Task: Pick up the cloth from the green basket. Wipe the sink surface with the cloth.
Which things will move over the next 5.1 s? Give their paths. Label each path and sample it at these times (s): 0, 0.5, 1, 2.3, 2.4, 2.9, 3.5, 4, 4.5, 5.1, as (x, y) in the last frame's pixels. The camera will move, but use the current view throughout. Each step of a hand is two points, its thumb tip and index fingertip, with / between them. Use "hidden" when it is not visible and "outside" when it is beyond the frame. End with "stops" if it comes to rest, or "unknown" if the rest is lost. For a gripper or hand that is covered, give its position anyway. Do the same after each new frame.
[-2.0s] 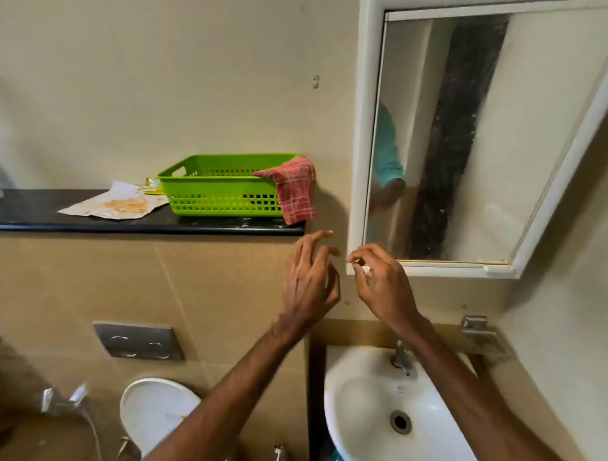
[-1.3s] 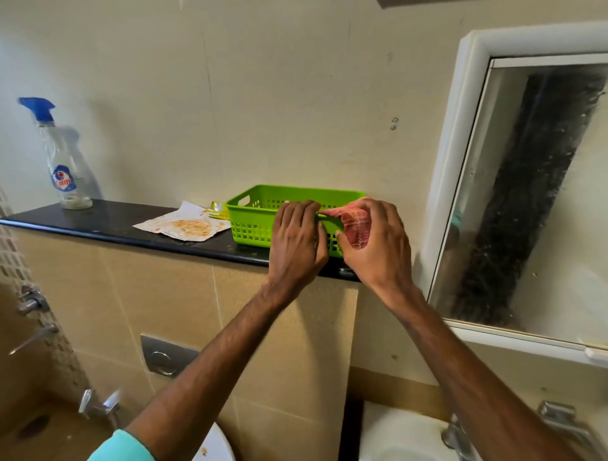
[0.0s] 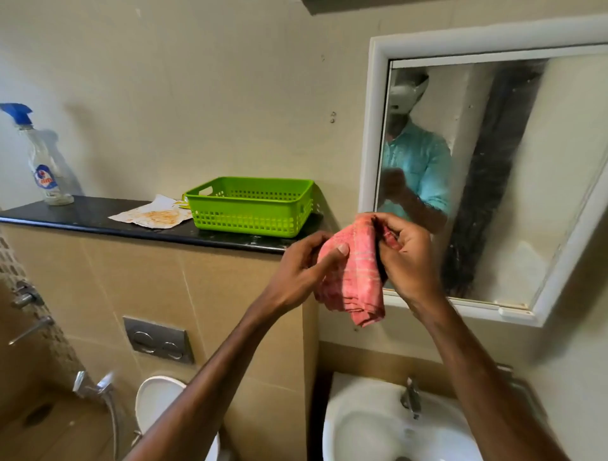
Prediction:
red checked cloth: (356, 272) (366, 349) (345, 418) (365, 400) (361, 398) (349, 404) (364, 399) (353, 391) (363, 401) (381, 395)
left hand: (344, 247)/(344, 243) (355, 319)/(346, 314) (337, 397)/(341, 394) (333, 417)/(332, 404) (330, 420)/(330, 409) (324, 427)/(325, 421) (328, 415)/(333, 406) stops
right hand: (369, 233)/(360, 216) (377, 333)/(371, 312) (349, 389)/(357, 370) (361, 411)/(360, 393) (353, 412)/(353, 393) (340, 419)/(333, 397) (353, 410)/(355, 388) (370, 400)/(365, 383) (381, 397)/(374, 397) (376, 408)/(384, 390)

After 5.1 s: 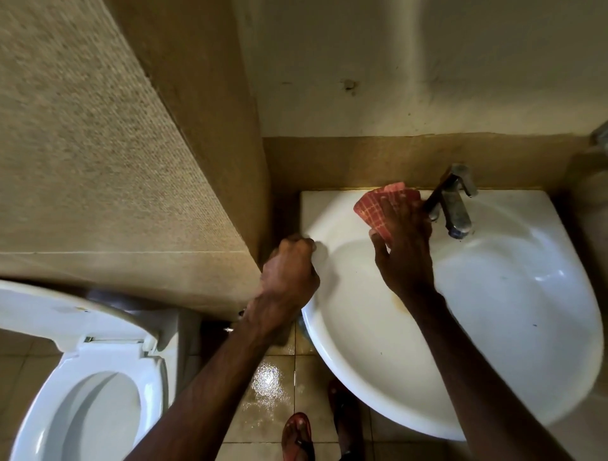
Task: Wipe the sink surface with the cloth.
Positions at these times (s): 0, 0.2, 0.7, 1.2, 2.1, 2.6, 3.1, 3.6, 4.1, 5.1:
red checked cloth: (386, 210) (353, 212) (326, 213) (328, 232) (334, 220) (322, 296) (325, 236) (346, 233) (318, 251) (344, 331)
left hand: (304, 263)/(314, 245) (300, 261)/(312, 245) (291, 260)/(294, 238) (284, 278)/(288, 257) (294, 290)/(307, 277) (287, 291)/(296, 265) (290, 264)/(288, 257) (295, 274)/(300, 258) (288, 266)/(302, 271) (307, 292)/(327, 292)
right hand: (379, 231)/(391, 202) (329, 237)/(343, 206) (320, 246)/(308, 215) (340, 258)/(323, 227) (344, 239)/(333, 214) (332, 329)/(319, 293) (331, 265)/(322, 227) (357, 270)/(343, 232) (318, 282)/(304, 252) (355, 362)/(353, 310)

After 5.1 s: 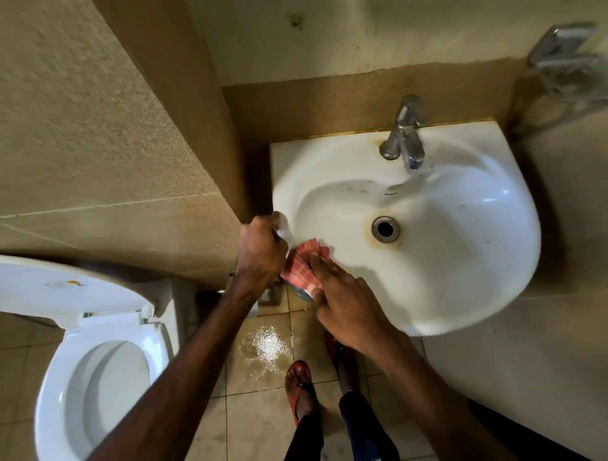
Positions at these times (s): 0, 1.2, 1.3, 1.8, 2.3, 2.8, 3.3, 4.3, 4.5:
red checked cloth: (305, 265) (347, 193) (329, 197) (341, 220) (346, 222) (348, 239) (340, 270) (366, 283) (378, 324)
left hand: (269, 236)/(288, 234) (278, 215)/(288, 176) (276, 213)/(286, 175) (278, 210)/(286, 174) (271, 204)/(288, 174) (272, 208)/(289, 175) (277, 211)/(287, 175) (272, 215)/(280, 180) (269, 216)/(279, 179)
right hand: (316, 289)/(312, 247) (322, 206)/(343, 199) (311, 222)/(329, 203) (358, 253)/(336, 216) (363, 256)/(343, 212) (376, 269)/(338, 236) (368, 287)/(330, 258) (387, 291)/(360, 277) (407, 336)/(371, 314)

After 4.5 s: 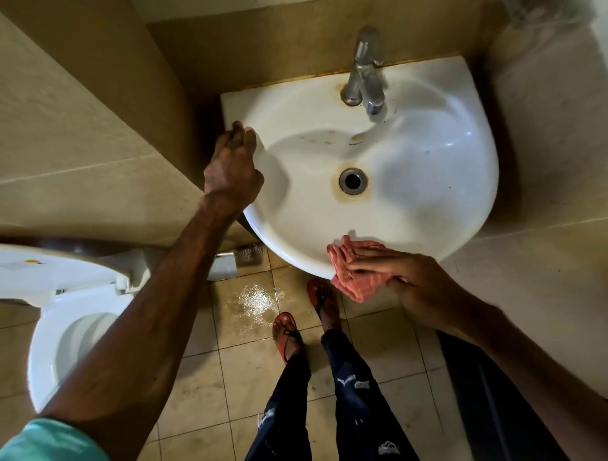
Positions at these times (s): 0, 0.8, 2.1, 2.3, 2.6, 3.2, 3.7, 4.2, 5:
red checked cloth: (358, 268) (247, 221) (369, 242) (358, 222) (325, 189) (385, 170) (362, 185) (366, 201) (365, 243)
left hand: (242, 171)/(248, 130) (217, 172)/(216, 145) (316, 237)/(316, 226) (316, 233)/(316, 223) (312, 218)/(314, 202) (311, 210)/(308, 196) (310, 207)/(307, 194) (311, 212)/(305, 199) (332, 226)/(326, 218)
right hand: (385, 276)/(351, 259) (257, 246)/(241, 213) (370, 244)/(358, 231) (354, 233)/(350, 208) (330, 212)/(315, 188) (384, 197)/(374, 177) (381, 202)/(351, 180) (366, 216)/(352, 205) (375, 246)/(362, 245)

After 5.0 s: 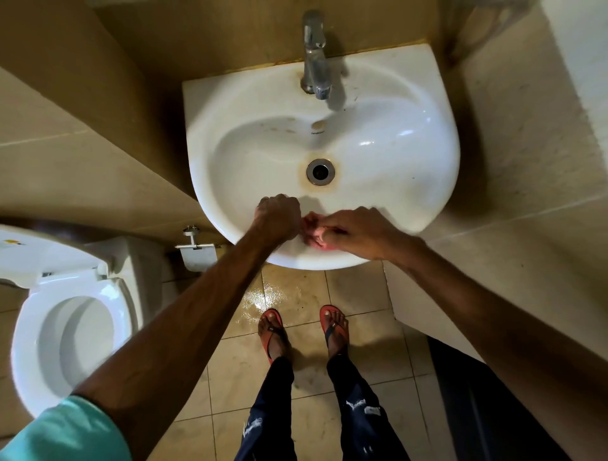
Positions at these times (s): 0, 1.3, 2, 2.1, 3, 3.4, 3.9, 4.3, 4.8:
red checked cloth: (318, 231) (363, 239) (377, 210) (379, 214) (406, 211) (431, 199) (437, 131) (427, 131) (362, 180)
left hand: (285, 213)/(283, 206) (294, 211)/(290, 206) (306, 218)/(304, 213) (307, 218)/(305, 213) (334, 222)/(330, 217) (342, 219)/(338, 212) (343, 213)/(338, 206) (340, 212)/(335, 207) (331, 208)/(332, 203)
right hand: (326, 234)/(316, 234) (366, 257)/(357, 232) (365, 227)/(365, 217) (371, 228)/(372, 221) (398, 221)/(390, 204) (412, 212)/(420, 184) (424, 154)/(419, 128) (411, 165)/(407, 140) (354, 196)/(344, 179)

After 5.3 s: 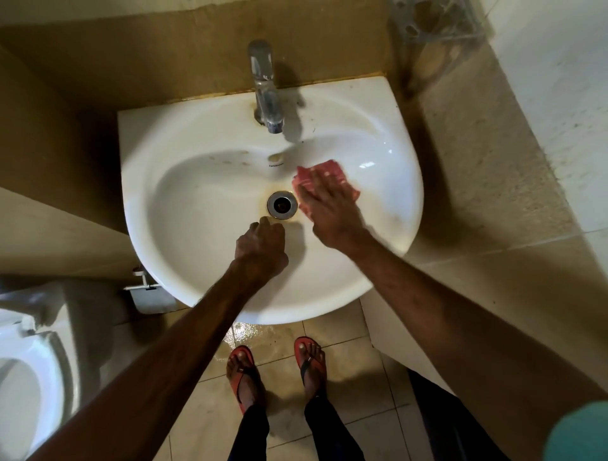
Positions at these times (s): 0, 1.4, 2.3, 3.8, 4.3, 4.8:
red checked cloth: (323, 185) (381, 128) (320, 95) (374, 87) (313, 128) (303, 137)
left hand: (276, 247)/(275, 234) (264, 228)/(264, 209) (265, 230)/(264, 212) (262, 222)/(265, 210) (260, 223)/(263, 208) (253, 224)/(257, 210)
right hand: (317, 213)/(304, 188) (377, 149)/(375, 110) (319, 128)/(297, 99) (371, 99)/(358, 80) (315, 140)/(293, 124) (311, 171)/(309, 121)

